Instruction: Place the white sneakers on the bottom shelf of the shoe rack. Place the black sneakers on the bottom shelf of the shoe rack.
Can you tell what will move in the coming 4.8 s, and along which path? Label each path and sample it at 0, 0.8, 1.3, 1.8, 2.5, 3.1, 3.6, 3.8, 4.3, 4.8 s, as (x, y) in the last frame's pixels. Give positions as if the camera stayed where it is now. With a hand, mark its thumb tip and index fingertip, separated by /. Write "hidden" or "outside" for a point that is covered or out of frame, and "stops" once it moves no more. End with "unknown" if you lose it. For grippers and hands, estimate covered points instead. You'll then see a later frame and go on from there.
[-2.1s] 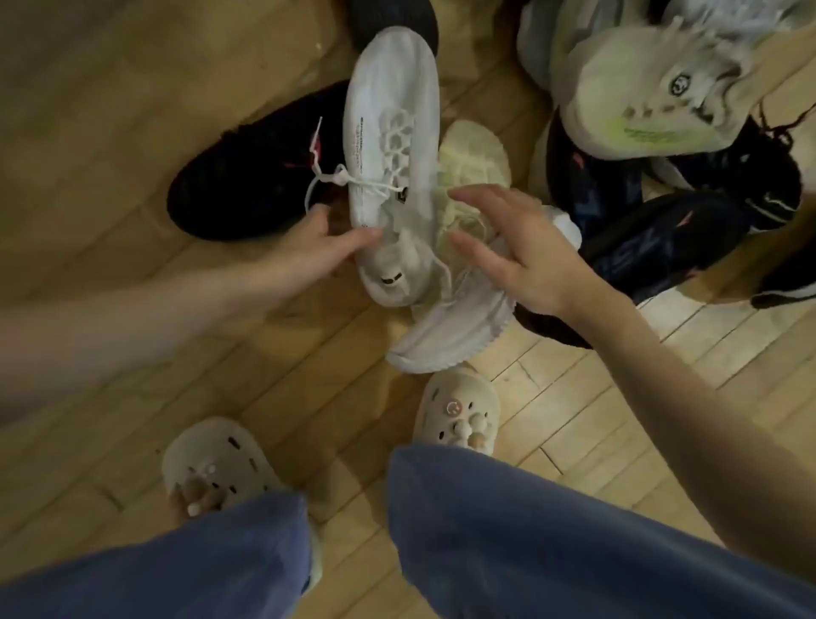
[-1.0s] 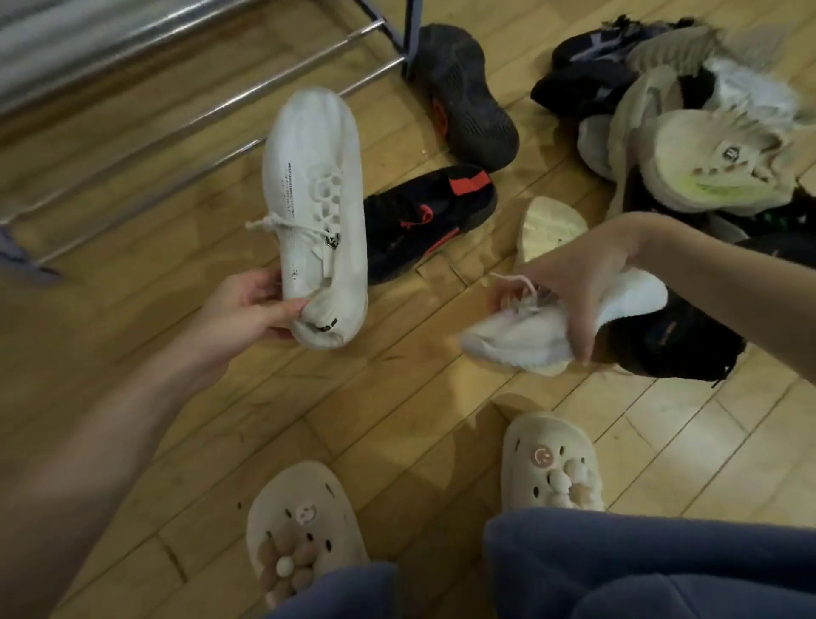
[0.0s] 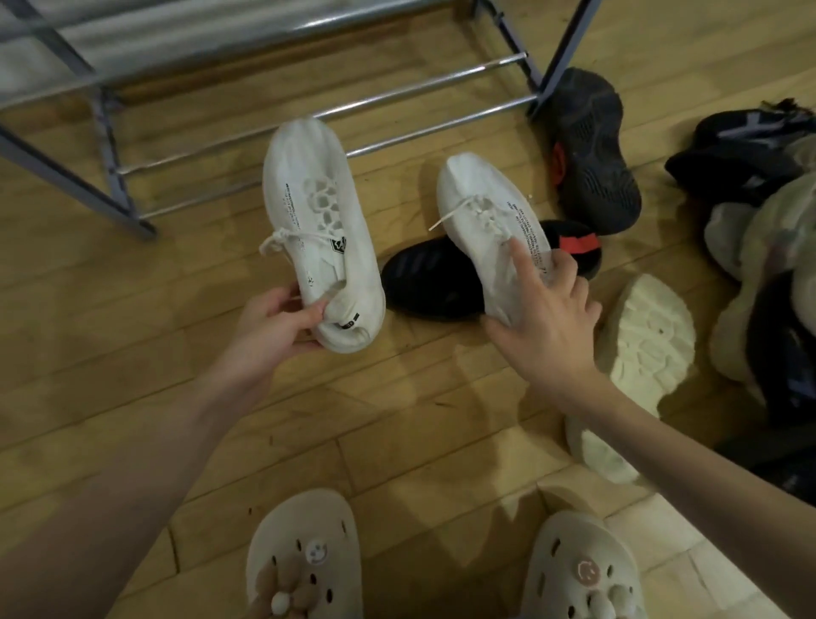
white lace-up sneaker with black text: (323, 235) (169, 148) (160, 143) (150, 133) (138, 125) (146, 118) stops
white lace-up sneaker with black text: (495, 236) (278, 64) (250, 78) (246, 98) (231, 99) stops
black sneaker with red heel tab: (459, 274) (459, 274) (459, 274) (459, 274) (459, 274) (459, 274) (459, 274) (459, 274) (503, 267) (436, 260)
black sneaker with red heel tab: (589, 151) (589, 151) (589, 151) (589, 151) (589, 151) (589, 151) (589, 151) (589, 151) (577, 141) (568, 210)
left hand: (326, 304)/(332, 287) (144, 179)/(166, 171) (128, 161)/(136, 151) (106, 144)/(122, 141) (166, 212)/(130, 168) (301, 233)/(281, 184) (504, 245)/(527, 210) (491, 253)/(508, 211) (494, 324)/(507, 218) (416, 262)/(477, 254)
right hand: (486, 315)/(515, 236) (269, 139)/(291, 77) (229, 130)/(257, 76) (211, 131)/(246, 92) (224, 172)/(237, 125) (432, 231)/(427, 158) (590, 297)/(602, 236) (596, 247)/(631, 199) (568, 200)/(622, 158) (653, 219)/(589, 229)

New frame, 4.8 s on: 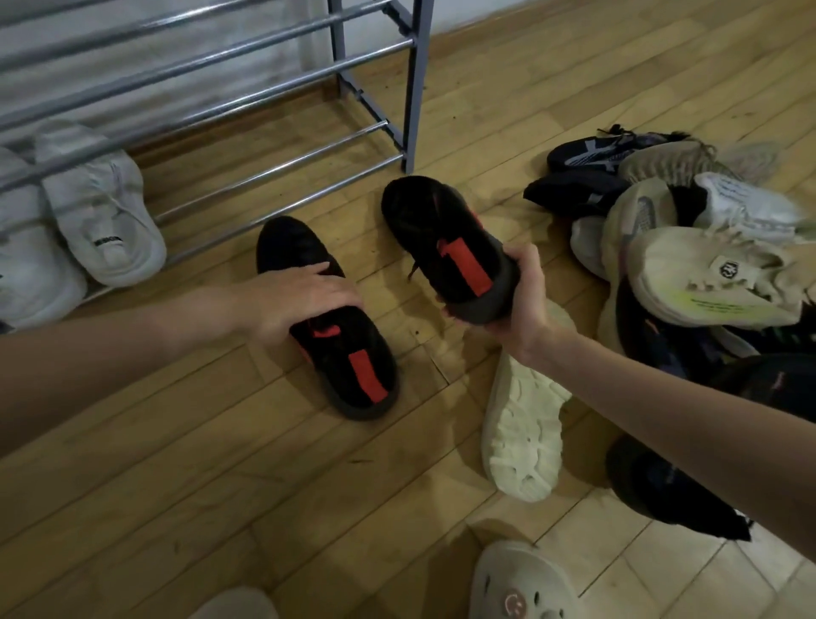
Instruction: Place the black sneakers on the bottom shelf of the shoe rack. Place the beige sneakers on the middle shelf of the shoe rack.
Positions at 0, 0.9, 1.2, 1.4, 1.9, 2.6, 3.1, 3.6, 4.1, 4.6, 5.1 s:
black sneaker with red heel tab: (328, 319) (316, 322) (316, 319) (305, 317) (248, 251) (250, 193) (276, 157) (285, 131) (289, 139) stops
black sneaker with red heel tab: (449, 249) (424, 269) (424, 269) (422, 266) (379, 177) (345, 109) (344, 110) (349, 112) stops
beige sneaker with gray and pink panels: (525, 411) (525, 411) (525, 411) (525, 411) (525, 411) (525, 411) (525, 411) (525, 411) (525, 411) (529, 395) (493, 373)
left hand: (308, 324)/(366, 307) (348, 403)/(312, 381) (321, 399)/(323, 375) (302, 388)/(311, 363) (264, 323)/(269, 300) (269, 253)/(260, 236) (289, 206)/(285, 196) (310, 165)/(298, 166) (390, 332)/(388, 301) (562, 447)/(509, 389) (497, 403)/(478, 361)
right hand: (502, 250)/(457, 266) (407, 350)/(469, 300) (408, 336)/(470, 299) (402, 329)/(457, 298) (367, 245)/(412, 201) (334, 164)/(376, 128) (356, 169)/(384, 113) (396, 181)/(385, 140) (497, 267)/(501, 218) (654, 337)/(675, 290) (630, 292)/(664, 251)

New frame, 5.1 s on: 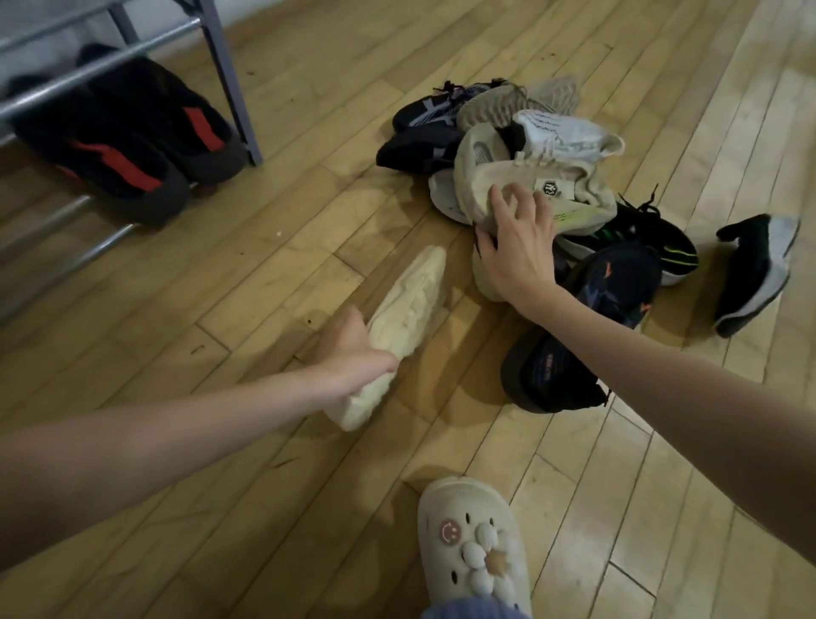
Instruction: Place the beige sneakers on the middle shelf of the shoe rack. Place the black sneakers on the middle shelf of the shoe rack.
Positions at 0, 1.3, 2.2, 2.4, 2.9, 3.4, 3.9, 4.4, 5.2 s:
beige sneaker with gray and pink panels: (389, 336) (259, 295) (280, 279) (284, 278) (238, 138) outside outside outside outside
beige sneaker with gray and pink panels: (478, 166) (478, 166) (483, 180) (473, 181) (389, 90) (136, 49) outside outside outside
cream sneaker with neon yellow stripe: (542, 198) (392, 325) (385, 339) stops
left hand: (397, 360)/(371, 328) (260, 333)/(217, 278) (297, 322)/(225, 287) (292, 328)/(230, 299) (256, 237)/(156, 171) outside outside (44, 204)/(2, 149) (388, 298)/(386, 265)
right hand: (482, 227)/(498, 185) (357, 395)/(341, 369) (452, 210)/(489, 193) (453, 202)/(506, 181) (378, 142)/(433, 74) (103, 76)/(129, 9) outside (161, 118)/(128, 67) (498, 289)/(506, 252)

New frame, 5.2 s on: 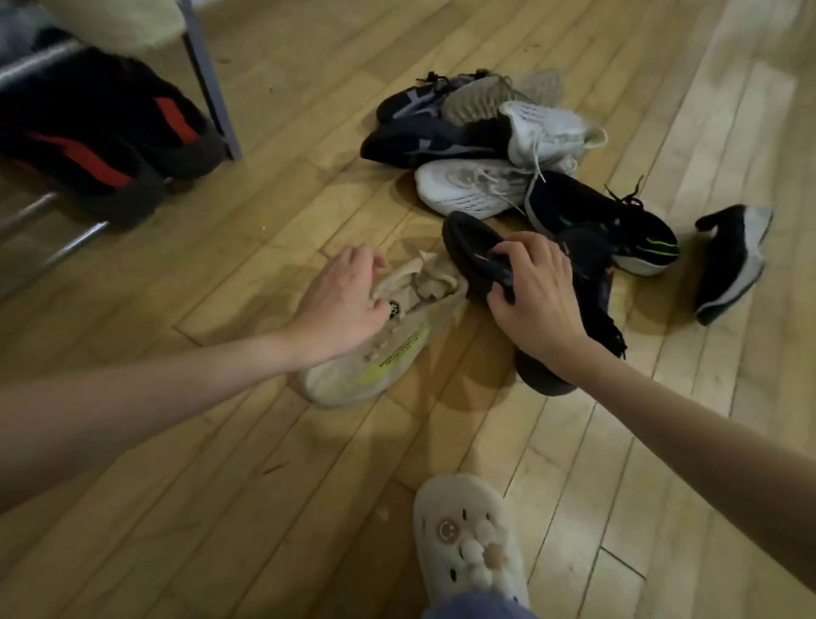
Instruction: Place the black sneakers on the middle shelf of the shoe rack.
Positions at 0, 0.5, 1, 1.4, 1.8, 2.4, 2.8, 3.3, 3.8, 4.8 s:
black 750 sneaker with orange marks: (574, 309) (575, 311) (508, 259) (442, 251) (409, 224) (12, 152) outside hidden outside hidden
black 750 sneaker with orange marks: (482, 255) (482, 255) (482, 255) (519, 280) (525, 281) (291, 162) outside outside outside outside
left hand: (383, 296)/(380, 263) (463, 302)/(462, 282) (478, 337)/(473, 309) (401, 339)/(406, 322) (347, 318)/(359, 304) (51, 358)/(62, 333) outside outside outside (203, 315)/(210, 308)
right hand: (494, 285)/(501, 248) (512, 330)/(606, 292) (491, 257)/(552, 232) (530, 329)/(558, 258) (498, 303)/(524, 301) (291, 260)/(342, 198) (77, 339)/(103, 197) outside outside (376, 260)/(380, 206)

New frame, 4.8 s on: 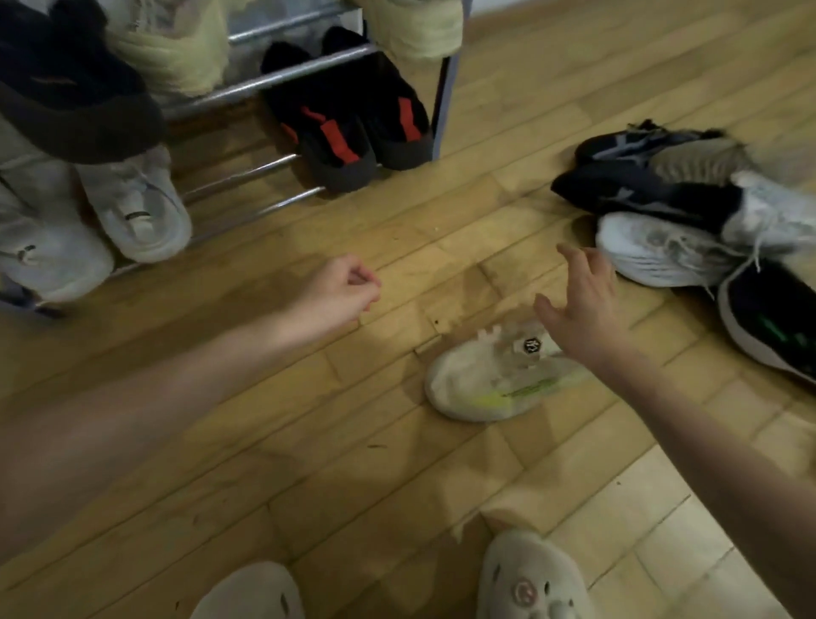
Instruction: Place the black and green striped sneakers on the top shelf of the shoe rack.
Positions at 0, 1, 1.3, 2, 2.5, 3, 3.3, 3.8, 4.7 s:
black sneaker with green stripes: (771, 319) outside (796, 315) (782, 315) (748, 364) (678, 276) (480, 242) (360, 255) (292, 288)
black sneaker with green stripes: outside outside outside outside outside outside (697, 232) (531, 261) (461, 309)
left hand: (376, 292)/(382, 287) (612, 339)/(606, 290) (630, 338)/(617, 293) (726, 352)/(720, 321) (708, 383)/(707, 364) (628, 292)/(630, 276) (434, 254)/(448, 245) (320, 272)/(349, 274) (260, 293)/(278, 294)
right hand: (539, 295)/(562, 244) (725, 342)/(806, 294) (715, 297)/(811, 258) outside outside outside (810, 269)/(791, 272) (600, 131)/(591, 171) (448, 321)/(472, 264)

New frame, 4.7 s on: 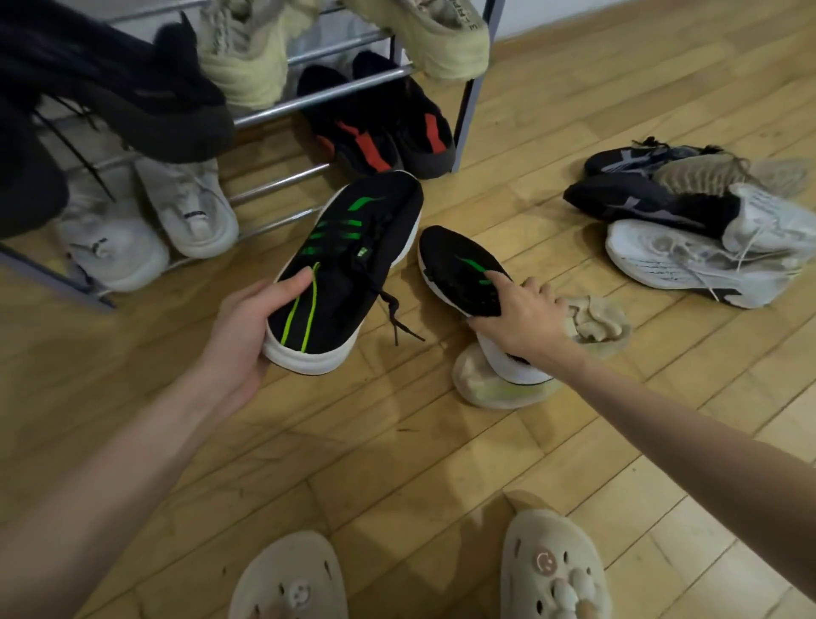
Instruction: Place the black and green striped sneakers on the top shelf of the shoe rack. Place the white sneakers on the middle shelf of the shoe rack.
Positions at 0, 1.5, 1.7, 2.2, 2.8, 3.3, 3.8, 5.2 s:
black sneaker with green stripes: (344, 271) outside outside outside hidden hidden hidden hidden
black sneaker with green stripes: (482, 300) outside outside outside hidden hidden hidden hidden
white knit sneaker with black dashes: (771, 223) (771, 223) (771, 223) (771, 223) (771, 223) (787, 225) (786, 162) (607, 257)
left hand: (314, 276)/(326, 279) outside outside (333, 96)/(333, 54) (445, 288)/(455, 254) (541, 272)/(550, 245) (576, 257)/(576, 220) (605, 261)/(599, 257)
right hand: (470, 311)/(491, 261) outside outside (460, 129)/(447, 51) (552, 297)/(563, 267) (713, 227)/(784, 192) (775, 148)/(765, 177) (691, 296)/(683, 225)

